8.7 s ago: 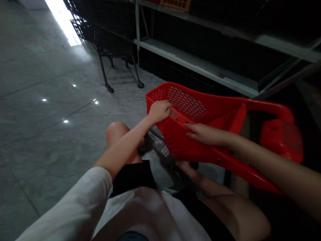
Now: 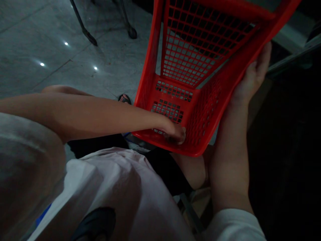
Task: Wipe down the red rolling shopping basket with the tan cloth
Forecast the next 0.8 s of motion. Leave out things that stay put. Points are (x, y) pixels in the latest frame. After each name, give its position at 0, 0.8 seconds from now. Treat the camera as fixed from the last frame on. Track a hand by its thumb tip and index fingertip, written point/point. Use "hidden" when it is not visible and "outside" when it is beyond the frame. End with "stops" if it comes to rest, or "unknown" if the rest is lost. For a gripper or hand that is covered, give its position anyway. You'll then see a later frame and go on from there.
red rolling shopping basket: (188, 77) (178, 74)
tan cloth: (178, 137) (179, 103)
left hand: (178, 142)/(179, 145) (175, 105)/(183, 107)
right hand: (240, 61)/(217, 52) (217, 75)/(227, 53)

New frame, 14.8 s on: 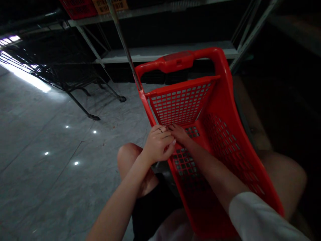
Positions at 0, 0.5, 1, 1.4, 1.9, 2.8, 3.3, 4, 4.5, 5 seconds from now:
red rolling shopping basket: (203, 137) (191, 128) (184, 125) (185, 120) (183, 117) (166, 118) (169, 118) (170, 119) (169, 116) (172, 118)
tan cloth: hidden hidden hidden hidden (196, 153) (185, 132) (182, 136) (179, 141) (185, 144) (188, 153)
left hand: (175, 141)/(170, 147) (172, 136)/(168, 143) (168, 133)/(165, 136) (164, 126)/(164, 129) (166, 122)/(162, 127) (152, 116)/(147, 126) (150, 117)/(146, 126) (148, 120)/(144, 129) (147, 123)/(147, 130) (153, 127)/(149, 132)
right hand: (171, 134)/(166, 131) (183, 128)/(181, 126) (182, 124)/(180, 124) (193, 125)/(193, 124) (189, 142)/(191, 141) (184, 126)/(184, 126) unknown

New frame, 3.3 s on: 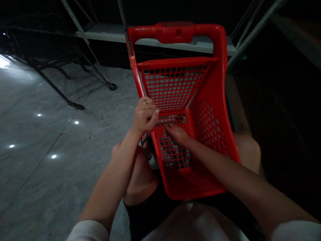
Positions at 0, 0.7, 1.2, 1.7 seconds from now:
tan cloth: (183, 131) (179, 137) (184, 140) (188, 149)
left hand: (160, 110)/(151, 121) (158, 114)/(149, 124) (156, 118)/(152, 125) (164, 122)/(155, 127)

